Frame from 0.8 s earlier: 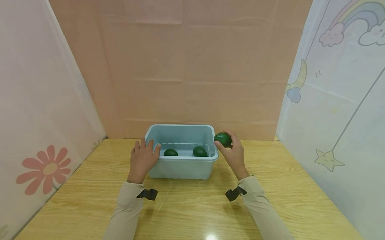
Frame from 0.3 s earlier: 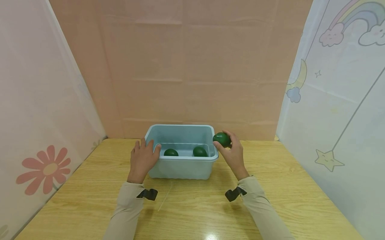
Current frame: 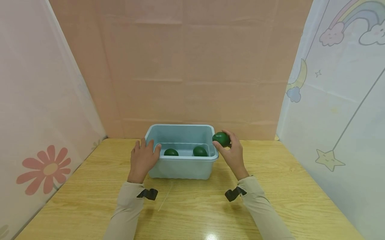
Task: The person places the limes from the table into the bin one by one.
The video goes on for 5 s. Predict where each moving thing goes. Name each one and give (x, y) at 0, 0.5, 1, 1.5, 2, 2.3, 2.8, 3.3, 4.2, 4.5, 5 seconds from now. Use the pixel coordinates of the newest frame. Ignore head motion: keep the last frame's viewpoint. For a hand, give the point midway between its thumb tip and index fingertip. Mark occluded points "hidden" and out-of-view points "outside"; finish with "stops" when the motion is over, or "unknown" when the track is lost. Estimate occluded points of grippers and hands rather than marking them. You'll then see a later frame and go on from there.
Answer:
dark green lime: (221, 139) (220, 139) (218, 139) (217, 140) (215, 141) (213, 141) (213, 142) (211, 143) (207, 145) (206, 146) (200, 150)
right hand: (221, 137) (220, 137) (218, 138) (216, 138) (214, 139) (213, 140) (212, 141) (210, 142) (205, 145) stops

